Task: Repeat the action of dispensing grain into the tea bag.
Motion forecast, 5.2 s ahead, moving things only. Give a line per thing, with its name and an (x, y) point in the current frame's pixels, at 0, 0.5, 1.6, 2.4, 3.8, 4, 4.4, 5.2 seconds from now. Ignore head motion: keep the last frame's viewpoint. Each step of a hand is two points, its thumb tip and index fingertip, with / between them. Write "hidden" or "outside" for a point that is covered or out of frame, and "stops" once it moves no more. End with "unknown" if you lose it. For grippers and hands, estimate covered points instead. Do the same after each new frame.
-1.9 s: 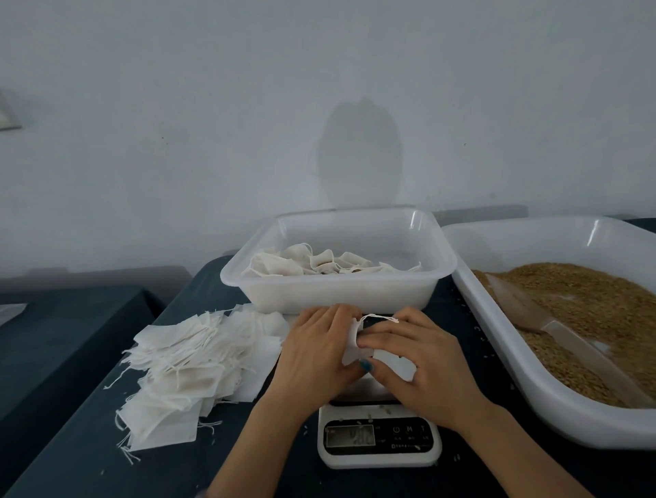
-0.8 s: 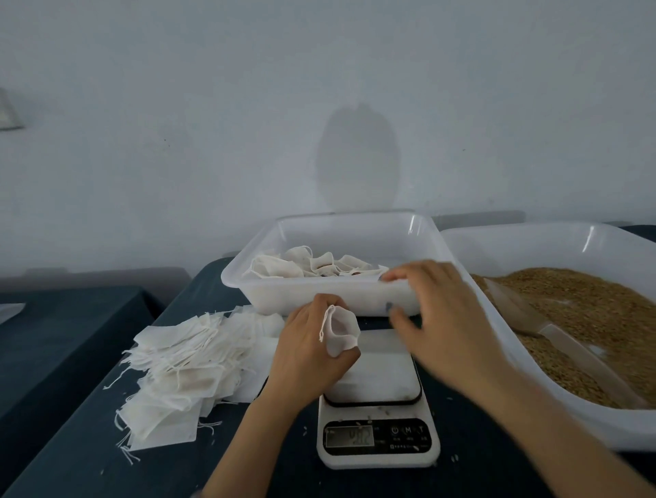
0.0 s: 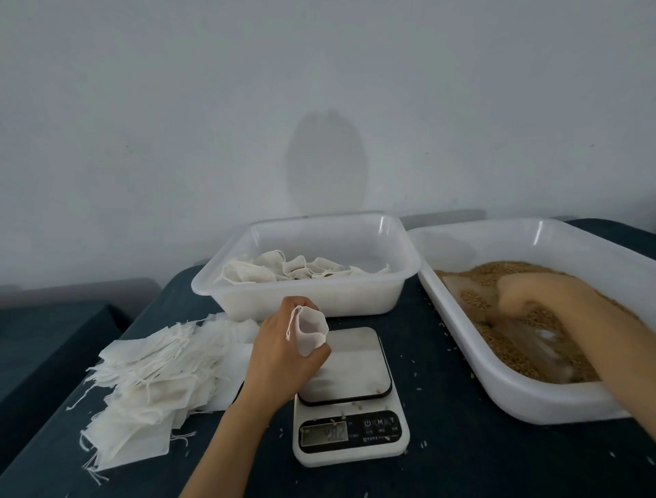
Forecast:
clear plastic scoop: (497, 313) (488, 270) (372, 279) (350, 268) hidden (492, 314) stops
white drawstring tea bag: (310, 331) (308, 328) (314, 336) (312, 346) (327, 343) stops
left hand: (320, 343)/(315, 316) (320, 339)/(316, 316) (333, 343)/(326, 320) (331, 344)/(328, 314) (305, 305)/(315, 296) (277, 294)/(291, 295) (274, 295)/(286, 301) (317, 320)/(318, 316)
right hand: (486, 313)/(508, 309) (493, 274)/(498, 288) (395, 264)/(378, 254) (373, 240)/(350, 237) (414, 257)/(408, 241) (352, 298)/(354, 300) (389, 310)/(401, 332) (386, 313)/(398, 336)

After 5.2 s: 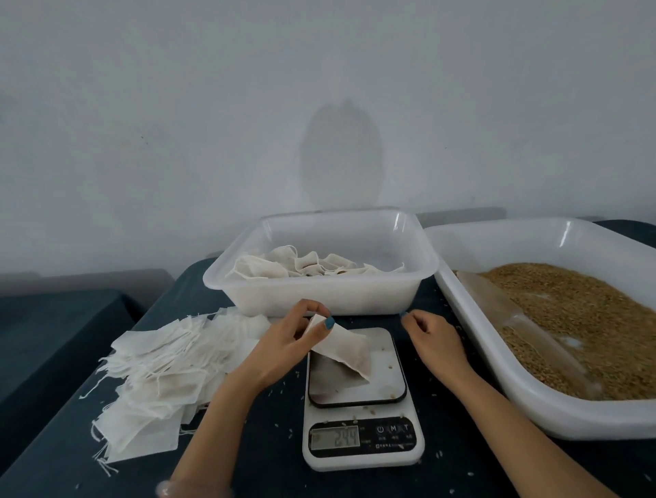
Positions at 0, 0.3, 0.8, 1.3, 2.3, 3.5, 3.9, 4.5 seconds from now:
white drawstring tea bag: (341, 346) (341, 347) (323, 332) (321, 239) hidden hidden hidden hidden
white drawstring tea bag: hidden hidden hidden hidden hidden (183, 328) (199, 262) (352, 292)
left hand: (330, 319)/(330, 315) (331, 325)/(335, 324) (311, 300)/(319, 302) (303, 225)/(315, 214) (351, 278)/(350, 263) (168, 327)/(167, 322) (173, 263)/(179, 252) (349, 318)/(353, 312)
right hand: (401, 314)/(413, 338) (400, 314)/(413, 339) (400, 315)/(415, 339) (398, 316)/(413, 339) (399, 317)/(414, 340) (397, 317)/(410, 342) (399, 316)/(412, 340) (371, 323)/(369, 326)

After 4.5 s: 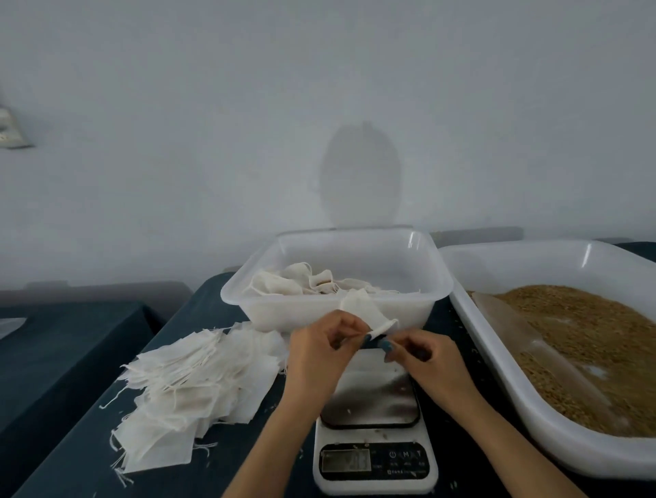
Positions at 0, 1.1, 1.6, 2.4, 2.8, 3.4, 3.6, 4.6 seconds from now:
white drawstring tea bag: (365, 312) (373, 324) (377, 327) (367, 351) (369, 332) (362, 352) (357, 356) (352, 350)
left hand: (361, 338)/(365, 332) (362, 341)/(355, 338) (360, 339)/(353, 339) (396, 392)/(375, 314) (368, 349)/(365, 329) (374, 377)/(368, 323) (370, 381)/(363, 332) (372, 359)/(347, 339)
right hand: (384, 344)/(381, 346) (384, 353)/(386, 337) (375, 356)/(373, 341) (368, 357)/(371, 349) (387, 331)/(385, 326) (364, 366)/(358, 357) (360, 372)/(360, 366) (408, 332)/(396, 325)

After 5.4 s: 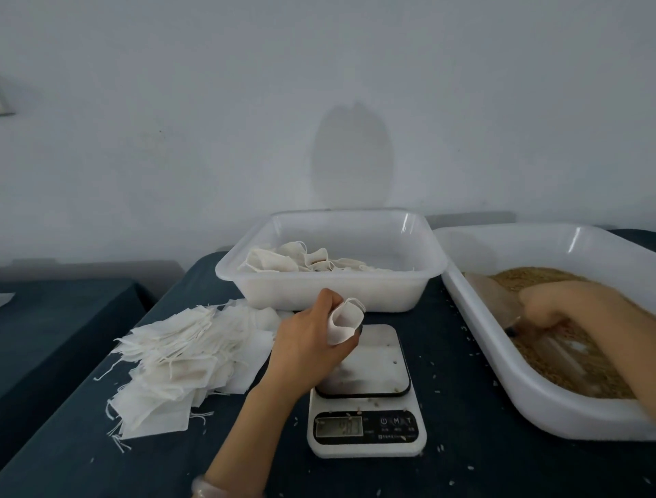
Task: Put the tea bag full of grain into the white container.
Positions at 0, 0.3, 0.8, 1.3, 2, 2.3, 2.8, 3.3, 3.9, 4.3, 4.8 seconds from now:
clear plastic scoop: (511, 313) (493, 280) (485, 282) (489, 282) (443, 243) (408, 277) (393, 281) (383, 270) (383, 267) (410, 266) (508, 275)
white drawstring tea bag: (343, 322) (345, 323) (344, 324) (342, 321) (336, 316) (332, 317) (339, 326) (339, 328) (335, 325) (330, 322) (322, 327)
left hand: (359, 327)/(339, 311) (359, 328)/(340, 313) (360, 329)/(341, 312) (359, 325)/(341, 311) (358, 324)/(340, 309) (349, 322)/(331, 309) (364, 331)/(343, 308) (366, 328)/(348, 307) (359, 324)/(348, 303) (350, 312)/(346, 308) (324, 287)/(333, 310)
right hand: (516, 327)/(534, 328) (496, 290)/(512, 295) (493, 313)/(477, 273) (487, 280)/(502, 282) (464, 244)/(447, 234) (433, 267)/(414, 259) (416, 260)/(395, 253) (405, 247)/(382, 239) (413, 245)/(391, 235) (434, 267)/(415, 262) (516, 274)/(529, 284)

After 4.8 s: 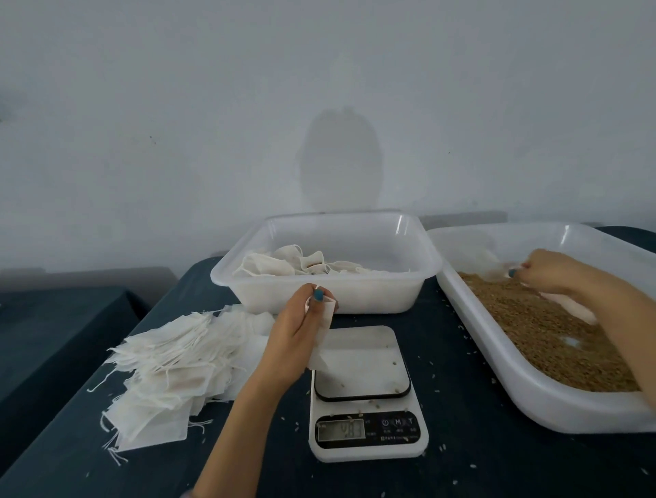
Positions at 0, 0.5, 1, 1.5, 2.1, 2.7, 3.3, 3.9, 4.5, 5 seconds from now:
clear plastic scoop: (502, 273) (515, 295) (529, 319) stops
white drawstring tea bag: (321, 331) (333, 331) (345, 333) (350, 344) (351, 341) (351, 349) (364, 331) (395, 267) (399, 262) (399, 262)
left hand: (322, 290)/(332, 312) (327, 279)/(329, 302) (347, 287)/(346, 303) (352, 302)/(348, 303) (326, 294)/(333, 306) (347, 308)/(341, 322) (364, 311)/(353, 303) (385, 264)/(388, 261) (271, 225)/(266, 237) (175, 332)/(167, 346)
right hand: (510, 272)/(523, 282) (411, 285)/(419, 252) (383, 302)/(368, 290) (410, 318)/(402, 308) (409, 318)/(402, 310) (408, 319)/(400, 312) (407, 320)/(399, 314) stops

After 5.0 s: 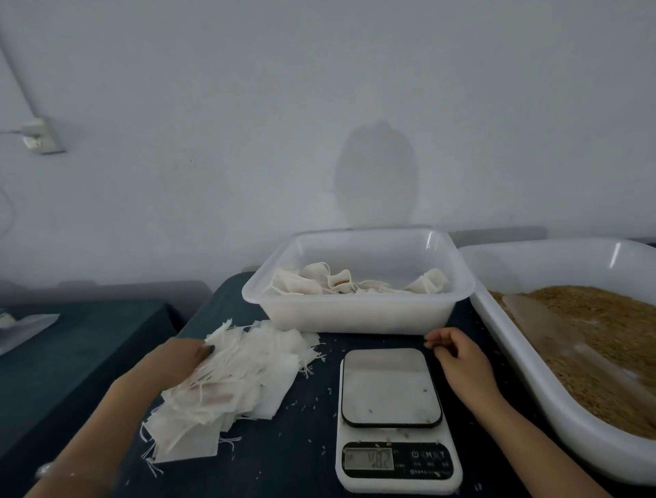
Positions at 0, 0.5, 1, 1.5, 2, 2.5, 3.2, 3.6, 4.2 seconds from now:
white drawstring tea bag: hidden (216, 341) (274, 297) (386, 327) (385, 339) (387, 341) (380, 349) (379, 345) (371, 338)
left hand: (209, 346)/(201, 359) (210, 341)/(192, 356) (276, 291)/(261, 313) (389, 332)/(379, 335) (381, 341)/(378, 340) (402, 355)/(382, 315) (398, 363)/(386, 342) (396, 355)/(381, 342) (376, 352)/(365, 340)
right hand: (437, 346)/(426, 341) (436, 347)/(425, 340) (436, 346)/(426, 340) (425, 327)/(419, 319) (403, 363)/(395, 346) (405, 345)/(402, 339) (389, 354)/(384, 350) (404, 346)/(392, 343) (407, 309)/(395, 285)

